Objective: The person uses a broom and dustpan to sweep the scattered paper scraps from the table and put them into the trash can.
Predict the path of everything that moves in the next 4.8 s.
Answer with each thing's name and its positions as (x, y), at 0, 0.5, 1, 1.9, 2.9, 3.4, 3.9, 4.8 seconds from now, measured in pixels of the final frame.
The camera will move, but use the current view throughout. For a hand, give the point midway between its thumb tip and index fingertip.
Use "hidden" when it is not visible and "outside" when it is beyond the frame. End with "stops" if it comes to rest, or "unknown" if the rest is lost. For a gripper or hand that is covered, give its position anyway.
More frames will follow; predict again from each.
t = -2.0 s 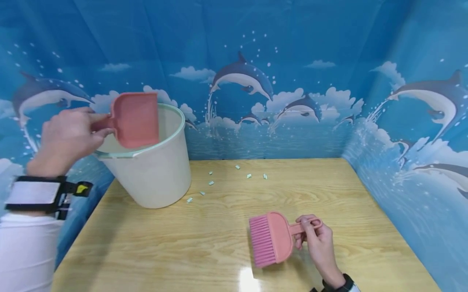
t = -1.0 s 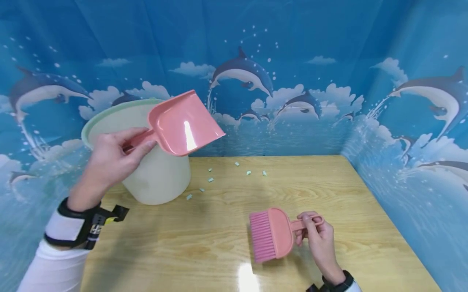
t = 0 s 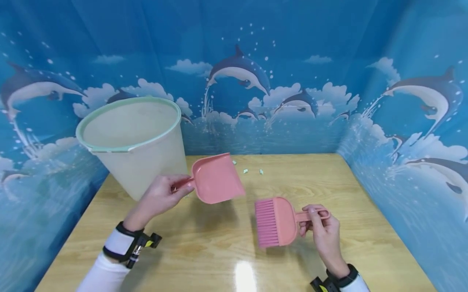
pink dustpan: (216, 179) (226, 208) (224, 217) (223, 218) (223, 218) (223, 218) (223, 219) (217, 220)
pink hand broom: (282, 221) (281, 215) (269, 189) (259, 177) (258, 185) (259, 207) (259, 205) (233, 210)
pale green paper scrap: (261, 171) (261, 171) (261, 171) (261, 171) (261, 171) (251, 212) (244, 217) (225, 223)
left hand: (195, 185) (207, 207) (205, 215) stops
right hand: (307, 210) (307, 205) (290, 181) (260, 183) (262, 190) (260, 206) (258, 195) (236, 189)

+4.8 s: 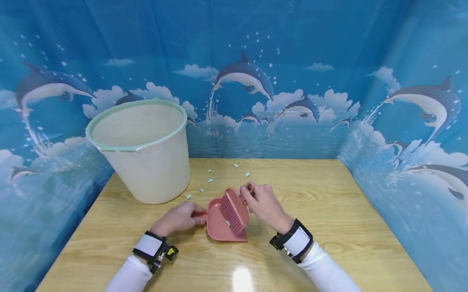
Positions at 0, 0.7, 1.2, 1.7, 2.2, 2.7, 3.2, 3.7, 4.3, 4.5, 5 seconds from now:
pink hand broom: (236, 210) (252, 167) (253, 181) (261, 199) (272, 186) (269, 200) (252, 211) (237, 213) (235, 160) (233, 158) (238, 165)
pale green paper scrap: (247, 174) (247, 174) (251, 189) (255, 205) (257, 211) (257, 211) (243, 221) (227, 228) stops
right hand: (239, 190) (253, 172) (258, 184) (267, 198) (272, 187) (267, 194) (252, 193) (241, 194) (244, 159) (240, 161) (242, 167)

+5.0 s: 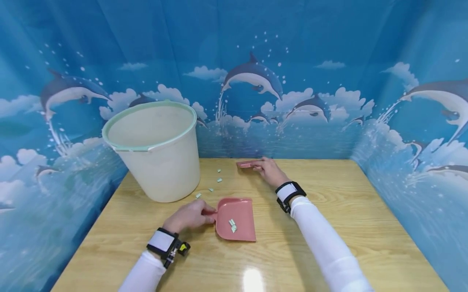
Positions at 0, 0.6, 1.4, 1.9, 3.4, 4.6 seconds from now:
pink hand broom: (247, 165) (255, 184) (264, 190) (271, 203) (242, 212) (231, 172)
pale green paper scrap: (245, 165) (245, 165) (245, 165) (264, 211) (235, 225) (233, 225)
right hand: (250, 167) (262, 184) (268, 190) (276, 200) (245, 189) (241, 160)

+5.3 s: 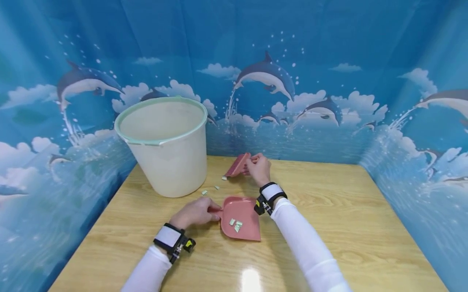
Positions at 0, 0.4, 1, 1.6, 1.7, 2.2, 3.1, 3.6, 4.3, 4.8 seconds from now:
pink hand broom: (239, 165) (240, 165) (248, 172) (235, 166) (232, 167) (243, 174) (255, 172) (268, 184) (278, 179) (279, 186)
pale green paper scrap: hidden hidden (239, 178) hidden hidden hidden (258, 193) stops
pale green paper scrap: (224, 178) (224, 178) (224, 178) (224, 178) (224, 178) (224, 178) (224, 178) (259, 194) (264, 198) (264, 198)
right hand: (247, 159) (251, 156) (256, 160) (245, 159) (242, 161) (254, 166) (269, 164) (278, 175) (279, 180) (277, 186)

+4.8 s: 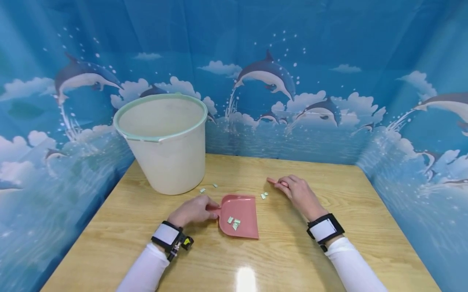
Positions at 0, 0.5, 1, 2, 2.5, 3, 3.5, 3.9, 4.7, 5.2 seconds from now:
pink hand broom: (278, 185) (273, 203) (269, 199) (249, 214) (228, 170) (209, 180) (234, 181) (219, 176) (248, 180) (244, 180)
pale green paper scrap: (265, 193) (260, 203) (262, 202) hidden hidden hidden hidden hidden hidden hidden
right hand: (275, 185) (274, 196) (266, 199) (251, 193) (234, 167) (218, 173) (243, 168) (231, 167) (258, 164) (256, 166)

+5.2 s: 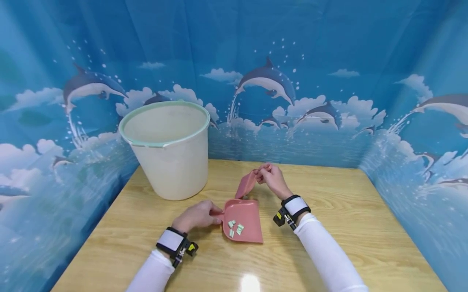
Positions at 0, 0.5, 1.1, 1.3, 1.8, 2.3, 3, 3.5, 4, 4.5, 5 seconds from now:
pink hand broom: (246, 184) (269, 186) (269, 186) (273, 190) (280, 180) (284, 188) (278, 193) (274, 202) (267, 206) (265, 204) (255, 209)
pale green paper scrap: (267, 204) (267, 204) (267, 204) (267, 204) (267, 204) (267, 204) (267, 204) (266, 208) (255, 223) stops
right hand: (258, 170) (280, 171) (281, 173) (285, 176) (281, 177) (281, 188) (278, 190) (272, 194) (269, 188) (266, 192) (257, 193)

